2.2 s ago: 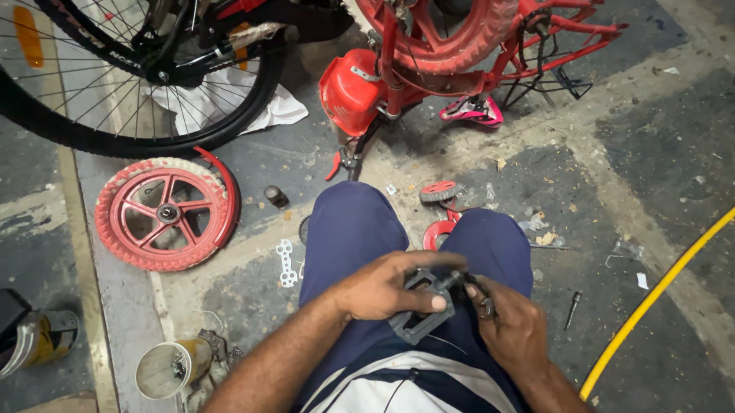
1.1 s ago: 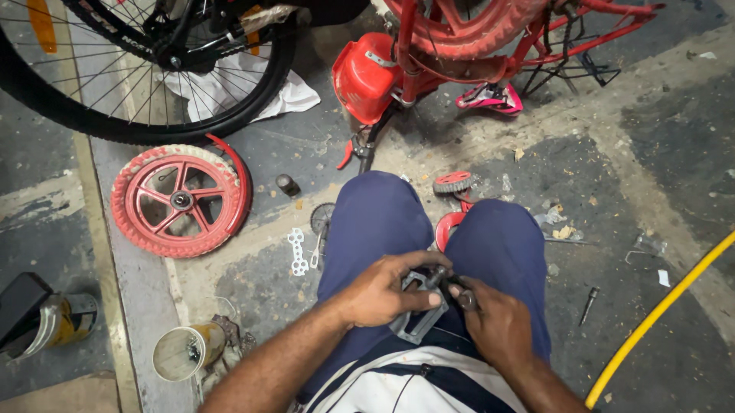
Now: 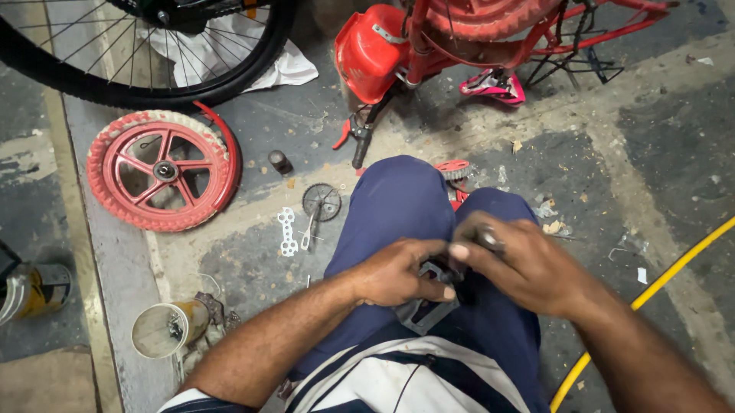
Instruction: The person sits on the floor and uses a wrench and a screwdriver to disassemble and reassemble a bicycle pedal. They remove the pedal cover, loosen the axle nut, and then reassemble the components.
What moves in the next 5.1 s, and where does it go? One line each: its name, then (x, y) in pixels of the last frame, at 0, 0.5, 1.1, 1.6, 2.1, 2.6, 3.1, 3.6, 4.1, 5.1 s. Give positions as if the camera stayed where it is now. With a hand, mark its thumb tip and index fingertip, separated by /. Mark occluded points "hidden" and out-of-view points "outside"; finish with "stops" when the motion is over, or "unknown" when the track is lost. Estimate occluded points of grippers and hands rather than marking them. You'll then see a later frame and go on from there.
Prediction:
black bicycle pedal with crank: (426, 301) (426, 305) (429, 303) (428, 304) (427, 300) (429, 295) (443, 302) (437, 296) (438, 301) (434, 312)
small silver wrench: (488, 240) (476, 261) (506, 300) (456, 279) (466, 292) (488, 297) (489, 278) (478, 273) (501, 271) hidden
left hand: (450, 297)/(461, 268) (448, 301)/(460, 270) (451, 306)/(465, 272) (448, 299)/(464, 268) (446, 294)/(461, 263) (451, 289)/(462, 255) (466, 299)/(476, 254) (459, 291)/(467, 257) (460, 295)/(466, 263) (455, 285)/(464, 264)
right hand: (459, 248)/(462, 246) (447, 267)/(454, 262) (481, 299)/(484, 284) (493, 311)/(500, 315) (478, 315)/(485, 306) (505, 311)/(518, 309) (473, 284)/(476, 275) (466, 276)/(468, 265) (531, 296)/(521, 267) (463, 284)/(465, 285)

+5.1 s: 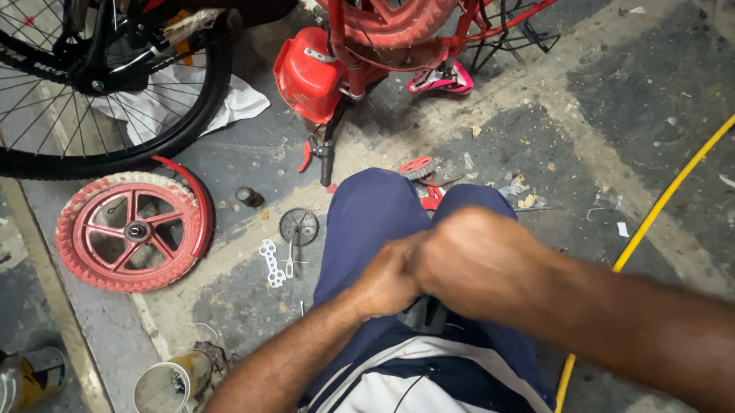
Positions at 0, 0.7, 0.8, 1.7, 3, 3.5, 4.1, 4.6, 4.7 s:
black bicycle pedal with crank: (427, 312) (433, 302) (431, 299) (504, 286) (520, 221) (501, 232) (483, 238) stops
small silver wrench: hidden (464, 282) (461, 280) hidden (536, 266) (494, 258) (473, 264) (458, 263) (457, 262)
left hand: (442, 281)/(446, 259) (453, 289)/(453, 258) (450, 286)/(451, 256) (474, 248)/(486, 223) (475, 227)/(484, 212) (466, 236)/(470, 223) (447, 244)/(452, 232) stops
right hand: (444, 281)/(446, 281) (483, 300)/(486, 287) (480, 298)/(478, 282) (527, 276)/(513, 275) (546, 293)/(549, 272) (494, 281)/(494, 251) (476, 285)/(473, 273) (454, 283)/(459, 269) (451, 279)/(458, 265)

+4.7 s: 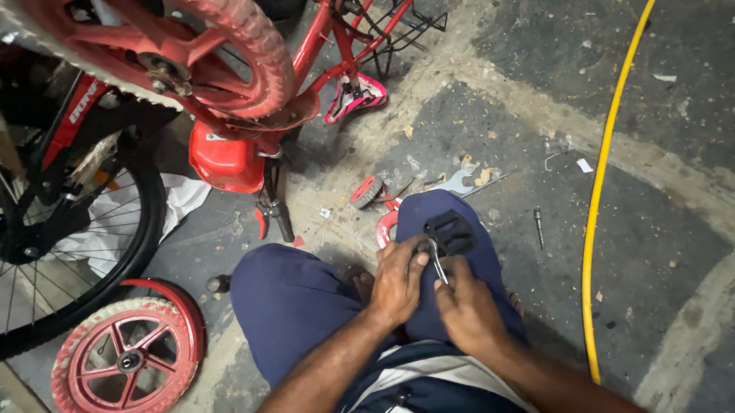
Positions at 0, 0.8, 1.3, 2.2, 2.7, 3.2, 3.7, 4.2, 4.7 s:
black bicycle pedal with crank: (449, 233) (466, 227) (454, 196) (417, 202) (435, 229) (400, 247) (393, 240) (391, 244) (393, 249)
small silver wrench: (439, 265) (496, 204) (484, 181) (429, 186) (442, 210) (397, 239) (387, 234) (382, 237) (382, 240)
left hand: (424, 254)/(424, 238) (411, 226)/(425, 224) (417, 211)/(421, 206) (386, 211)/(389, 217) (380, 241)/(375, 235) (377, 257)/(378, 254) (383, 238)/(385, 236) (364, 217)/(364, 211) (415, 252)/(395, 224)
right hand: (439, 284)/(441, 267) (473, 227)/(475, 217) (472, 202)/(488, 183) (412, 198)/(428, 185) (418, 223)/(437, 213) (382, 252)/(390, 234) (363, 246)/(385, 231) (357, 253)/(381, 234) (362, 257)/(371, 246)

